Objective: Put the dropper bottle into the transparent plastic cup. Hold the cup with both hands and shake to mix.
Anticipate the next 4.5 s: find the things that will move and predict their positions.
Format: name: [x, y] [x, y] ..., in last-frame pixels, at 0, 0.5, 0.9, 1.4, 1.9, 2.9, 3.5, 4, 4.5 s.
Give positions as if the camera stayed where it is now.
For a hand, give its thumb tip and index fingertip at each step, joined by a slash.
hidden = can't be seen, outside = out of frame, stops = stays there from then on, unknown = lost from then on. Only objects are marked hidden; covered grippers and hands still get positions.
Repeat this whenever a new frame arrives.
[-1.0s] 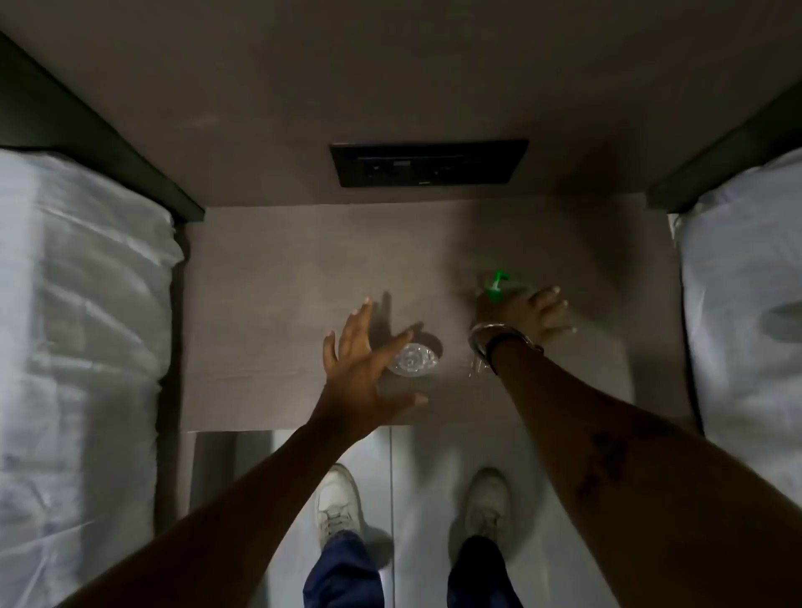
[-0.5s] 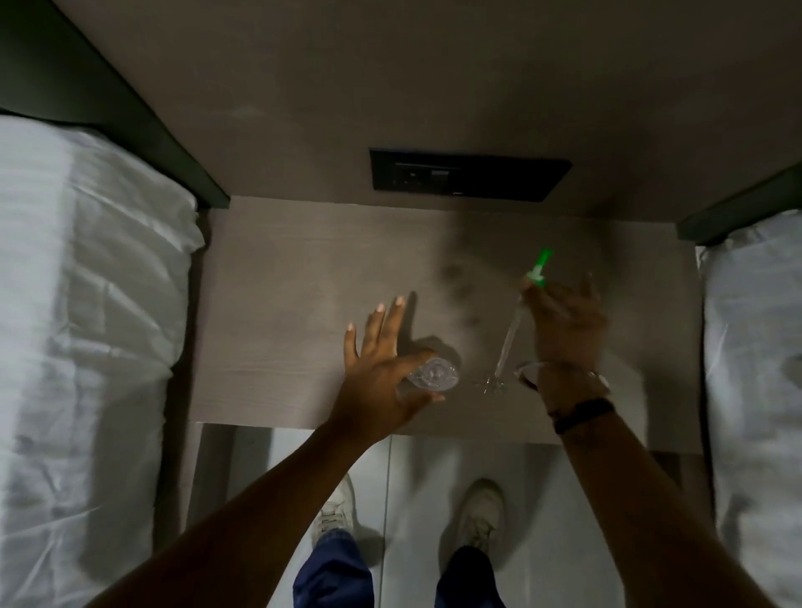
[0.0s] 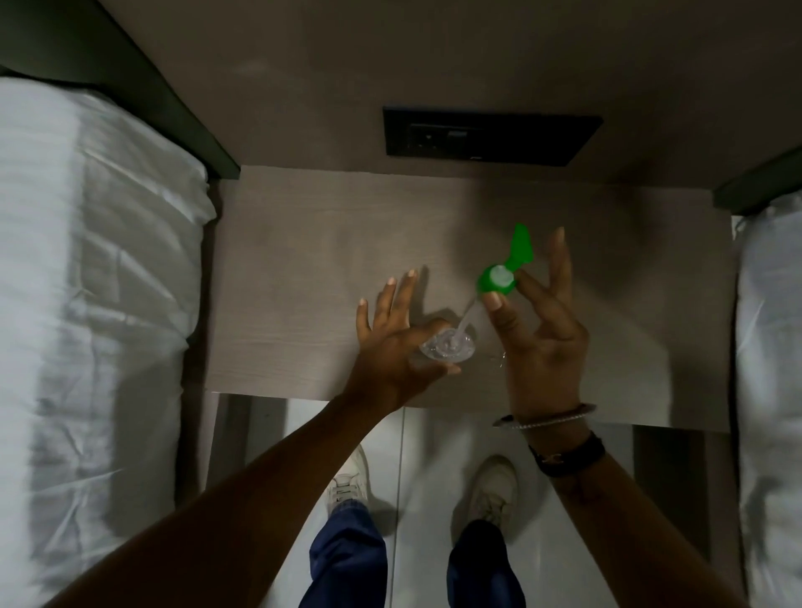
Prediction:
green pump cap with clear dip tube: [500, 276] [465, 340] [457, 341] [457, 347] [457, 351] [463, 348] [465, 349] [462, 345] [464, 355]
right hand: [485, 298]/[505, 265] [453, 355]/[464, 320] [444, 361]/[459, 329] [417, 369]/[459, 314] [439, 354]/[450, 333] [434, 364]/[460, 319] [428, 367]/[453, 314] [439, 358]/[454, 328] [441, 360]/[478, 355]

